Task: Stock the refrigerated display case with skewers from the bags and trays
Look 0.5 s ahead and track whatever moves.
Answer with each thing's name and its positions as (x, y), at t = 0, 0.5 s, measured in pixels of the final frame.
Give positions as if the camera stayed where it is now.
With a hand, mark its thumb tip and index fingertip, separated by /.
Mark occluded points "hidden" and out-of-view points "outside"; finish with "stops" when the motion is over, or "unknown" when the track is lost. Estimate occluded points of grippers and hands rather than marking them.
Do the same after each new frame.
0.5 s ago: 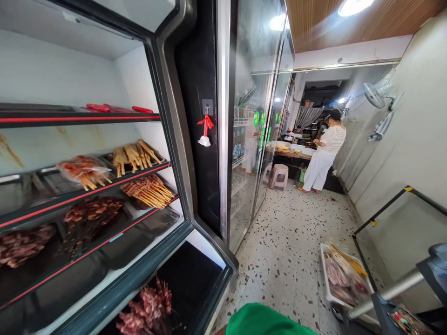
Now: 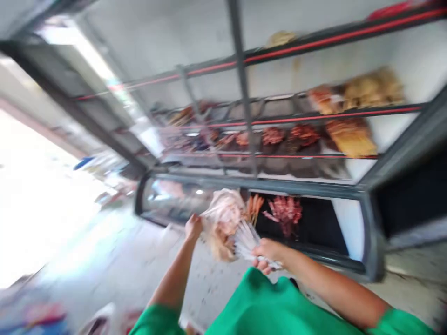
thin translucent plastic bag: (223, 216) (208, 226)
left hand: (210, 213)/(209, 217) (198, 248)/(196, 265)

